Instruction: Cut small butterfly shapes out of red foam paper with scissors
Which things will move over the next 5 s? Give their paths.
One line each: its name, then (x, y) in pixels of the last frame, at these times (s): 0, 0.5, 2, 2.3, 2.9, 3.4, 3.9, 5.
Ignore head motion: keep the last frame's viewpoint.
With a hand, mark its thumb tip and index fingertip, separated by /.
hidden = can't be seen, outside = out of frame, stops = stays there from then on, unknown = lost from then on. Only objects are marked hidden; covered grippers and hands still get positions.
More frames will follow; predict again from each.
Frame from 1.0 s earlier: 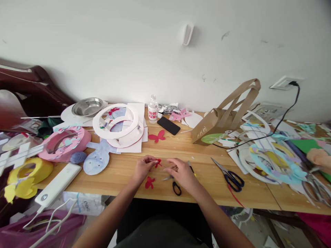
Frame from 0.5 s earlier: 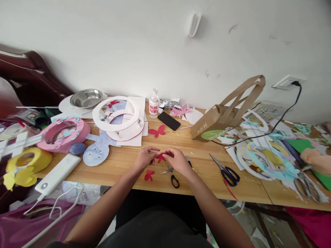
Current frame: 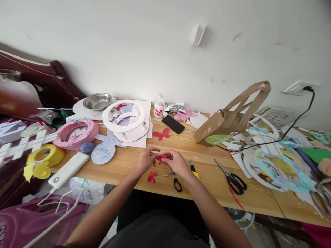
large red foam butterfly: (161, 134) (161, 134) (157, 137) (156, 137) (158, 139) (157, 141) (159, 139) (132, 166)
small red foam butterfly: (152, 177) (152, 177) (152, 177) (152, 177) (152, 177) (152, 177) (152, 177) (148, 192)
left hand: (161, 154)/(160, 152) (157, 150)/(161, 142) (157, 152)/(161, 147) (155, 152)/(160, 144) (156, 153)/(160, 144) (154, 151)/(158, 142) (156, 152)/(161, 143) (129, 163)/(134, 157)
right hand: (161, 160)/(161, 157) (164, 134)/(165, 135) (159, 136)/(162, 135) (159, 136)/(160, 134) (162, 139)/(160, 138) (160, 143)/(158, 141) (161, 139)/(161, 138) (156, 193)/(146, 185)

